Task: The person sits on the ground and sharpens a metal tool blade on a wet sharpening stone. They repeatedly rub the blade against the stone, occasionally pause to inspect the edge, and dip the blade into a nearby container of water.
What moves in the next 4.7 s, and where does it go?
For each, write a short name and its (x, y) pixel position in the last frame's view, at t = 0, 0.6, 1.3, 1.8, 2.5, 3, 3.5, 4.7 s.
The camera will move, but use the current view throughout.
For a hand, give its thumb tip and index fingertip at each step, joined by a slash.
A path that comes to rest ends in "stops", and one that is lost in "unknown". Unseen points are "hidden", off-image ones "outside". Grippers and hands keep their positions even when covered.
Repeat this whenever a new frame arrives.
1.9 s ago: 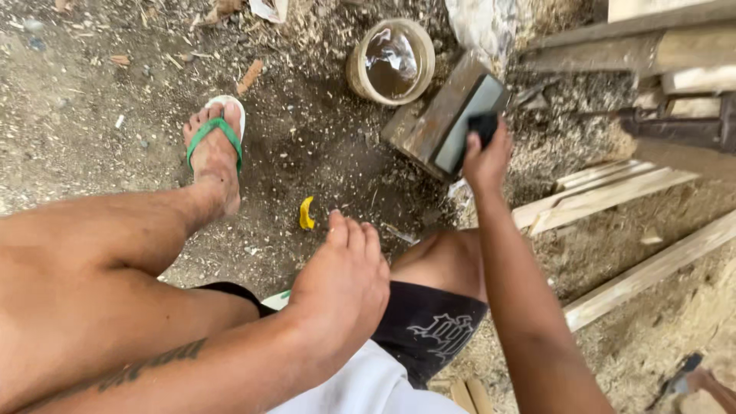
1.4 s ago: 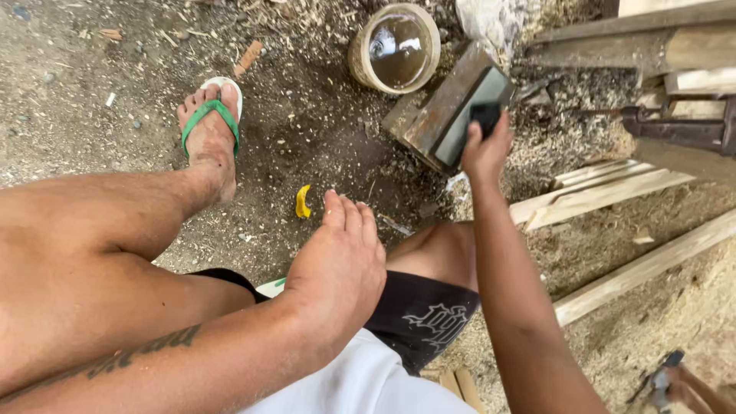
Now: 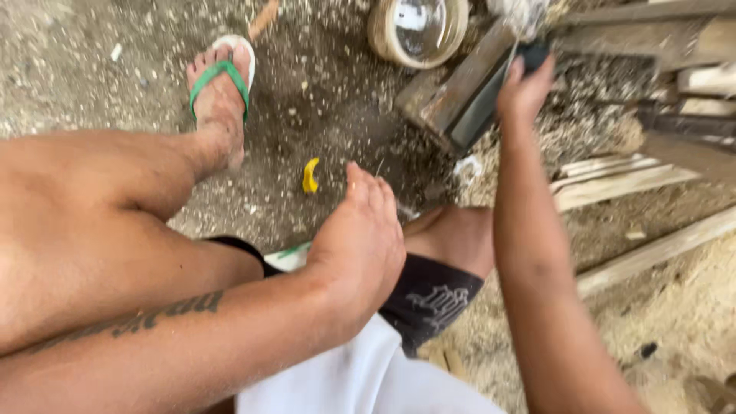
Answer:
black sharpening jig with metal planer blades: (531, 55) (545, 49) (482, 217) (500, 230) (481, 228) (475, 226) stops
left hand: (366, 250)/(382, 199) (416, 222)/(424, 178) (505, 259)/(523, 193) (525, 269)/(540, 211) (518, 268)/(516, 208) (514, 261)/(510, 205) (503, 269)/(525, 190) (496, 261)/(520, 197)
right hand: (516, 50)/(560, 36) (548, 36)/(548, 38) (461, 214)/(448, 187) (476, 230)/(462, 208) (442, 240)/(433, 218) (459, 232)/(442, 214) (460, 224)/(445, 214) (457, 218)/(443, 207)

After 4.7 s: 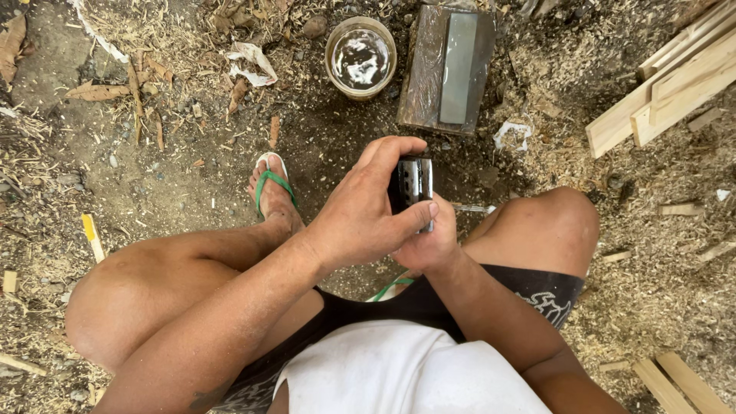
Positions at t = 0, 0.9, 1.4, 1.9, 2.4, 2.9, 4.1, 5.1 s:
black sharpening jig with metal planer blades: (413, 185) (440, 165) (483, 183) (495, 182) (485, 183) (481, 180) (474, 147) (456, 161)
left hand: (432, 209)/(421, 141) (469, 194)/(445, 106) (496, 214)/(513, 127) (503, 199)/(515, 119) (504, 225)/(486, 105) (491, 213)/(475, 106) (502, 163)/(487, 125) (481, 187)/(479, 121)
right hand: (417, 191)/(388, 187) (460, 167)/(436, 143) (484, 179)/(470, 159) (500, 181)/(479, 163) (457, 198)/(459, 176) (456, 195)/(456, 186) (466, 171)/(458, 185) (456, 167)/(435, 173)

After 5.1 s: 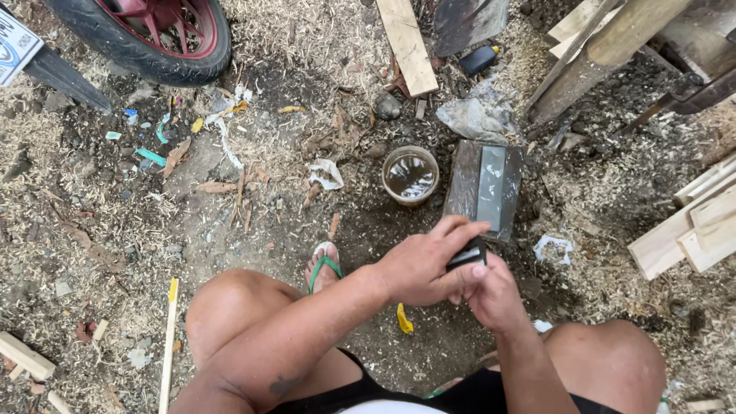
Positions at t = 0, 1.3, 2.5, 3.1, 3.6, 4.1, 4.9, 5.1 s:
black sharpening jig with metal planer blades: (467, 254) (471, 258) (463, 239) (466, 236) (464, 240) (465, 237) (478, 268) (478, 266)
left hand: (479, 274)/(482, 223) (486, 281)/(479, 220) (480, 246)/(466, 209) (484, 241)/(473, 207) (478, 245)/(471, 208) (480, 253)/(470, 210) (474, 314)/(480, 223) (473, 301)/(483, 225)
right hand: (471, 261)/(454, 265) (472, 268)/(460, 256) (477, 265)/(473, 256) (482, 262)/(476, 255) (467, 269)/(472, 259) (478, 261)/(477, 245) (497, 269)/(486, 245) (495, 263)/(482, 249)

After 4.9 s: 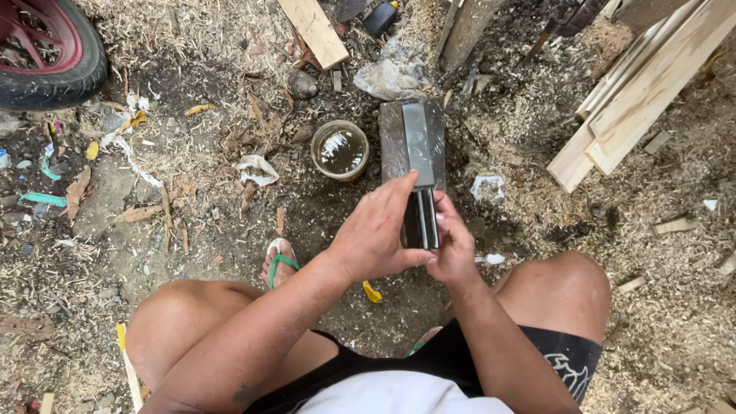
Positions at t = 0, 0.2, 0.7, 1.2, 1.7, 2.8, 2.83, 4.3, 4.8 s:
black sharpening jig with metal planer blades: (421, 219) (420, 217) (401, 198) (383, 231) (391, 224) (411, 218) (412, 219) (395, 206) (390, 213)
left hand: (427, 262)/(411, 174) (423, 251)/(414, 176) (406, 237)/(396, 161) (382, 239)/(401, 201) (389, 258)/(381, 188) (415, 249)/(420, 177) (415, 249)/(421, 178) (390, 240)/(370, 163) (389, 248)/(373, 177)
right hand: (439, 215)/(424, 196) (436, 211)/(422, 201) (428, 216)/(427, 206) (395, 208)/(380, 220) (398, 236)/(382, 216) (440, 219)/(398, 199) (440, 219)/(398, 200) (418, 201)/(387, 197) (410, 205)/(376, 198)

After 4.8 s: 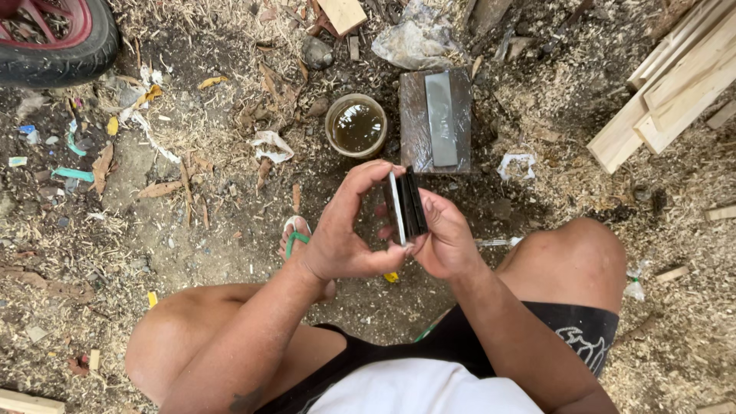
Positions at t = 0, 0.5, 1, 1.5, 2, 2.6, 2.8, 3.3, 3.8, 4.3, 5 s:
black sharpening jig with metal planer blades: (406, 206) (406, 207) (407, 210) (404, 213) (406, 211) (414, 219) (417, 216) (425, 218) (432, 228) (416, 218) (421, 206)
left hand: (404, 244)/(387, 168) (408, 243)/(390, 169) (405, 247)/(388, 170) (420, 262)/(402, 172) (420, 251)/(405, 171) (421, 260)/(417, 181) (422, 251)/(422, 177) (426, 253)/(428, 174) (425, 258)/(433, 190) (417, 252)/(409, 177) (414, 250)/(407, 163)
right hand: (429, 195)/(391, 186) (431, 199)/(393, 185) (431, 205)/(392, 185) (424, 206)/(385, 192) (422, 209)/(392, 200) (434, 211)/(406, 199) (439, 211)/(410, 197) (449, 202)/(418, 200) (460, 216)/(423, 203) (442, 197)/(409, 197) (447, 181)/(400, 189)

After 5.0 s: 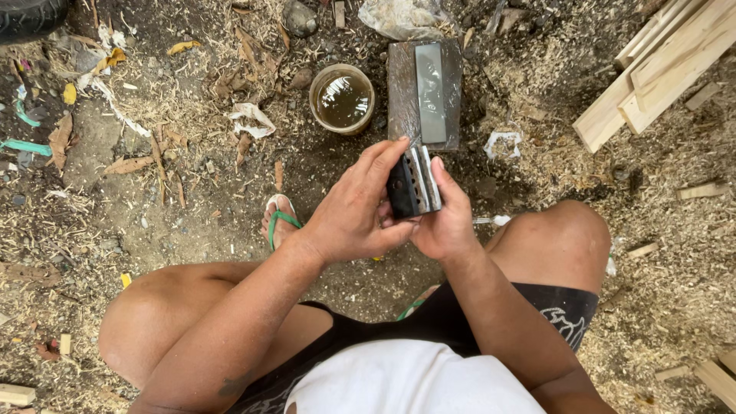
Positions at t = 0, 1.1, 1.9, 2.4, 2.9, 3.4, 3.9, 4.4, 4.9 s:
black sharpening jig with metal planer blades: (414, 182) (415, 210) (410, 204) (405, 210) (405, 205) (404, 183) (415, 186) (421, 190) (424, 182)
left hand: (406, 227)/(402, 136) (423, 248)/(424, 168) (405, 240)/(415, 161) (407, 240)/(415, 162) (406, 242)/(411, 163) (414, 239)/(412, 140) (423, 241)/(424, 143) (427, 245)/(433, 148) (434, 237)/(431, 141)
right hand: (440, 156)/(392, 165) (418, 226)/(401, 186) (419, 185)/(398, 185) (412, 184)/(394, 186) (438, 178)/(403, 183) (422, 203)/(420, 187) (439, 207)/(430, 198) (445, 205)/(435, 202) (440, 208)/(436, 190)

